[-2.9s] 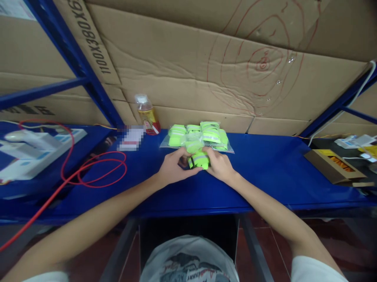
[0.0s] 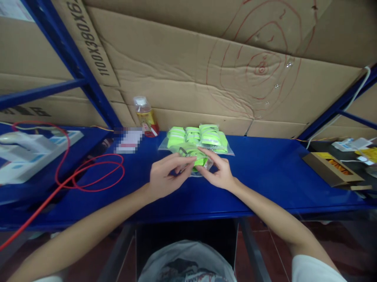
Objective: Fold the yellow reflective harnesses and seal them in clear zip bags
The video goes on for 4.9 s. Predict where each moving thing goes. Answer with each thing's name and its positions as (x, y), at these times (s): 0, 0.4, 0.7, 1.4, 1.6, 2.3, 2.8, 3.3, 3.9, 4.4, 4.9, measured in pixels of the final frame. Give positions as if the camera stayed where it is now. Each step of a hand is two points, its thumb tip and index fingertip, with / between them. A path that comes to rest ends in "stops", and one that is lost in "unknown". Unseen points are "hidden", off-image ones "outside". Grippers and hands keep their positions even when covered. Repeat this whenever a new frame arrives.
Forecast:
yellow reflective harness: (195, 158) (200, 166) (200, 169) (199, 172) (200, 175) (197, 179) (198, 182) (199, 180) (200, 190) (200, 188) (201, 180)
clear zip bag: (194, 159) (198, 165) (199, 168) (198, 172) (200, 173) (197, 177) (197, 179) (198, 178) (200, 188) (199, 186) (200, 178)
left hand: (192, 167)/(198, 159) (187, 144)/(192, 141) (191, 145)/(192, 145) (193, 154)/(190, 159) (193, 154)/(190, 163) (189, 155)/(187, 159) (189, 155)/(187, 155) (189, 155)/(191, 156) (190, 164)/(189, 167) (191, 162)/(190, 161) (190, 157)/(186, 160)
right hand: (198, 169)/(197, 149) (211, 146)/(198, 141) (206, 146)/(198, 147) (196, 155)/(196, 153) (195, 157)/(196, 154) (203, 153)/(203, 152) (201, 155)/(203, 154) (201, 153)/(204, 155) (196, 160)/(200, 161) (196, 160)/(200, 160) (200, 158)/(201, 157)

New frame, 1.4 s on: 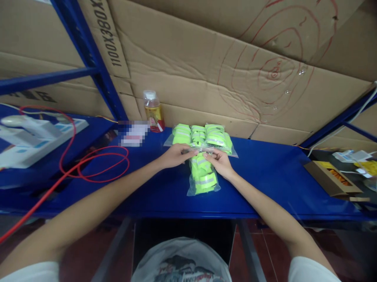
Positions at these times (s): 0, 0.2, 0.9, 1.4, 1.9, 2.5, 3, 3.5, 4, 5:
yellow reflective harness: (203, 172) (204, 175) (202, 179) (203, 182) (203, 180) (204, 190) (204, 188) (204, 180) (203, 180) (205, 171)
clear zip bag: (203, 172) (204, 173) (202, 177) (203, 179) (202, 178) (204, 188) (203, 186) (204, 178) (202, 177) (203, 170)
left hand: (200, 154)/(195, 159) (199, 154)/(195, 162) (196, 154)/(192, 158) (197, 155)/(193, 154) (195, 155)/(195, 155) (196, 163)/(194, 166) (196, 161)/(195, 160) (195, 156)/(191, 159) (194, 153)/(187, 162) (194, 148)/(190, 153)
right hand: (203, 155)/(202, 153) (201, 157)/(201, 154) (210, 153)/(208, 153) (209, 156)/(210, 155) (208, 153)/(210, 155) (202, 160)/(205, 161) (202, 160)/(205, 160) (205, 158)/(206, 157) (207, 153)/(213, 165) (215, 150)/(218, 154)

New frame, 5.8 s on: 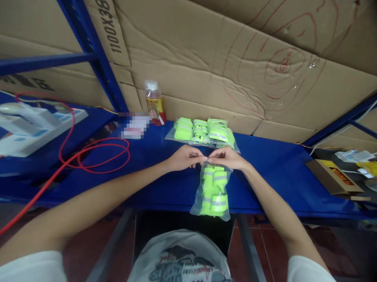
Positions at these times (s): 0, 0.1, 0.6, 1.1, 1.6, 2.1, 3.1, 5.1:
yellow reflective harness: (214, 190) (214, 190) (213, 188) (213, 187) (210, 185) (210, 185) (205, 184) (201, 181)
clear zip bag: (213, 190) (212, 189) (211, 186) (212, 186) (209, 185) (209, 185) (205, 183) (200, 181)

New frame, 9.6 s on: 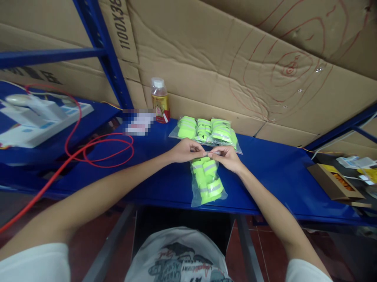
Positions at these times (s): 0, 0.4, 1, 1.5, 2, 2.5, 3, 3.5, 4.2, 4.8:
yellow reflective harness: (207, 179) (207, 180) (210, 183) (212, 182) (211, 187) (207, 189) (203, 183) (206, 167) (205, 148) (198, 127)
clear zip bag: (206, 179) (206, 180) (209, 182) (210, 181) (209, 186) (206, 188) (203, 181) (206, 166) (205, 150) (197, 129)
left hand: (207, 157)/(206, 156) (207, 156)/(205, 156) (207, 160)/(204, 160) (206, 159)/(202, 159) (208, 162)/(206, 161) (206, 162)/(203, 163) (204, 156)/(191, 157) (205, 144)/(190, 151) (203, 169)/(208, 130) (193, 137)/(194, 123)
right hand: (207, 157)/(208, 156) (206, 157)/(206, 156) (207, 160)/(207, 158) (208, 158)/(210, 160) (207, 161)/(209, 163) (206, 162)/(206, 164) (209, 159)/(206, 160) (210, 168)/(205, 161) (209, 162)/(207, 145) (205, 160)/(199, 149)

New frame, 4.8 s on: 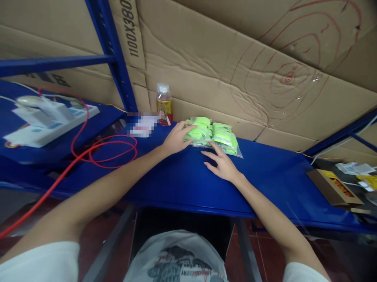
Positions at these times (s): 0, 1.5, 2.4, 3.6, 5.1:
yellow reflective harness: (200, 130) (201, 130) (201, 130) (201, 130) (210, 163)
clear zip bag: (199, 132) (200, 132) (200, 132) (201, 132) (210, 161)
left hand: (194, 140)/(196, 126) (205, 190)/(218, 163) (206, 188)/(218, 164) (194, 142)/(195, 130) (204, 140)/(203, 143)
right hand: (206, 162)/(201, 152) (197, 190)/(193, 156) (199, 184)/(195, 154) (226, 147)/(223, 139) (215, 156)/(209, 141)

